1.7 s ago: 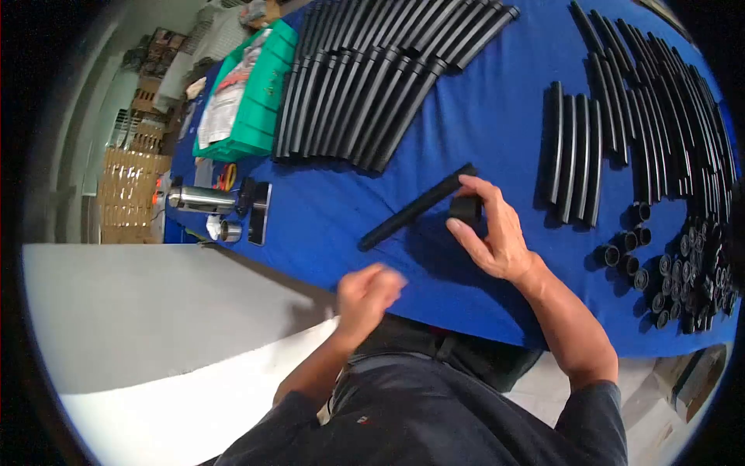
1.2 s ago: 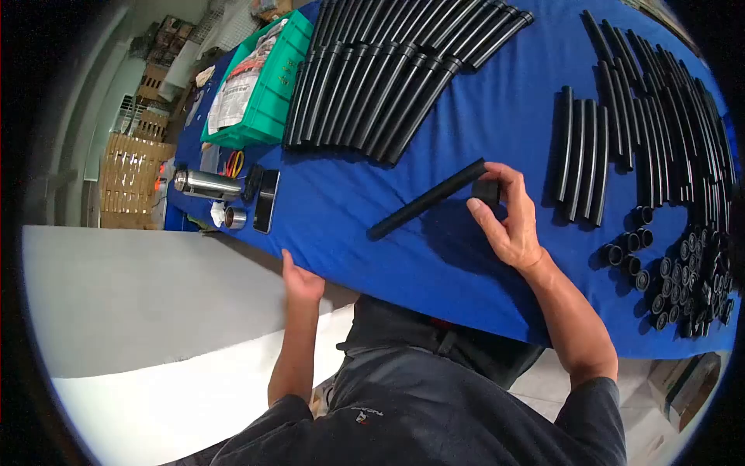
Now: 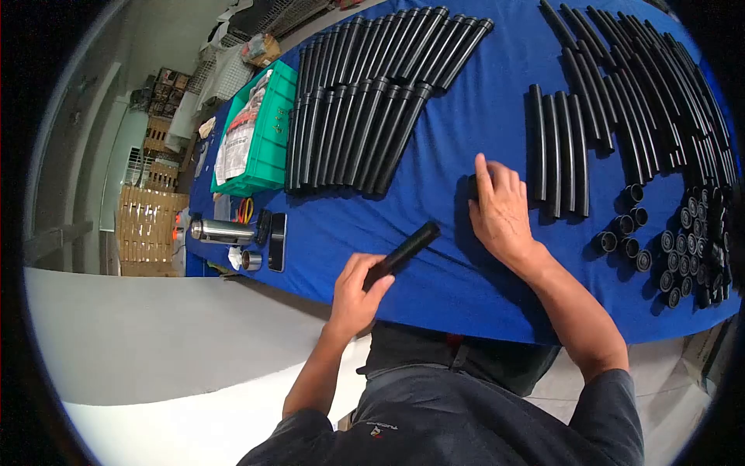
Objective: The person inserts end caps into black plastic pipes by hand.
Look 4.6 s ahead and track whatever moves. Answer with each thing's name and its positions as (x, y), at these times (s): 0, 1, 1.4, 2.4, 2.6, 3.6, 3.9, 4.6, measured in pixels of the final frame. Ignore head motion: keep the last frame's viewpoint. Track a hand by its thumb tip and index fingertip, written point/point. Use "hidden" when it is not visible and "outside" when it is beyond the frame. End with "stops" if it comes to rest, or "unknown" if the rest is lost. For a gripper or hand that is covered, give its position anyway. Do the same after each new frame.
black plastic pipe: (393, 260) (417, 284) (376, 258) (406, 282) (406, 286) (410, 285) (394, 282) (403, 256)
left hand: (390, 278)/(383, 260) (411, 306)/(409, 283) (374, 267)/(382, 250) (402, 298)/(396, 275) (399, 304)/(402, 277) (397, 299)/(405, 283) (397, 300)/(412, 283) (399, 260)/(380, 242)
right hand: (483, 200)/(480, 158) (441, 297)/(410, 276) (431, 296)/(410, 257) (446, 284)/(408, 265) (447, 290)/(409, 270) (440, 288)/(410, 272) (436, 290)/(410, 252) (431, 261)/(421, 244)

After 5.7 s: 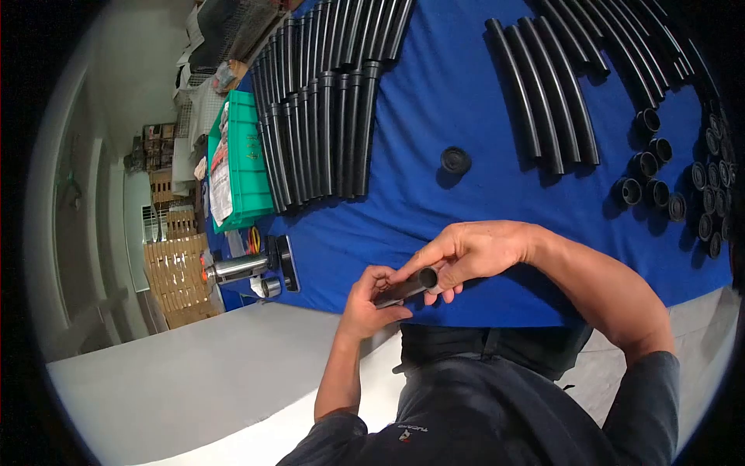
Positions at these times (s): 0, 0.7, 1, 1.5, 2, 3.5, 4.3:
black plastic pipe: (400, 291) (395, 277) (384, 265) (347, 242) (353, 241) (371, 239) (369, 242)
black round end cap: (454, 161) (454, 161) (454, 161) (443, 184) (433, 207) (445, 213) (446, 214)
left hand: (409, 306)/(399, 280) (403, 328)/(410, 298) (383, 271)/(410, 254) (383, 231)/(373, 210) (383, 235)/(379, 215) (351, 250)/(353, 232) (353, 253)/(350, 236)
right hand: (441, 289)/(394, 282) (424, 284)/(403, 254) (421, 279)/(411, 241) (455, 179)/(437, 150) (426, 228)/(418, 200) (429, 236)/(426, 211) (428, 241)/(424, 212)

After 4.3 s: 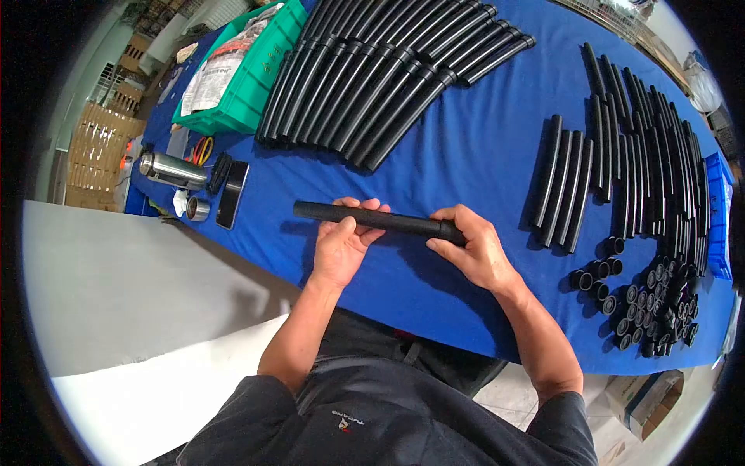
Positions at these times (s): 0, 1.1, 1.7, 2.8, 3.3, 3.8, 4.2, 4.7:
black plastic pipe: (375, 219) (385, 207) (387, 208) (385, 211) (385, 208) (382, 208) (384, 207) (392, 210)
left hand: (352, 221)/(356, 203) (375, 207)/(377, 188) (369, 208)/(370, 189) (378, 212)/(378, 192) (379, 211)/(383, 194) (380, 211)/(381, 194) (380, 210)/(384, 193) (374, 207)/(384, 192)

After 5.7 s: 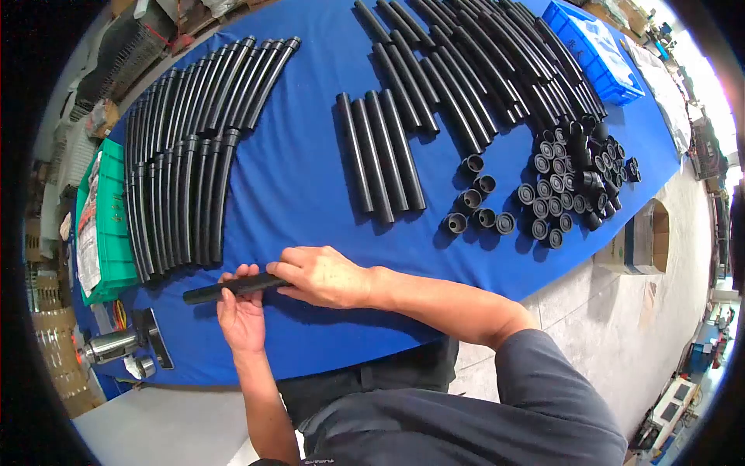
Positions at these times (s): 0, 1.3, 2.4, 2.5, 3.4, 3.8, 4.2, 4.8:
black round end cap: (285, 280) (290, 276) (291, 277) (292, 279) (295, 276) (291, 280) (289, 276) (298, 269)
left hand: (224, 291)/(226, 274) (224, 295)/(226, 279) (228, 292)/(225, 277) (227, 293)/(224, 278) (228, 295)/(222, 279) (230, 295)/(225, 278) (229, 295)/(226, 278) (259, 306)/(241, 286)

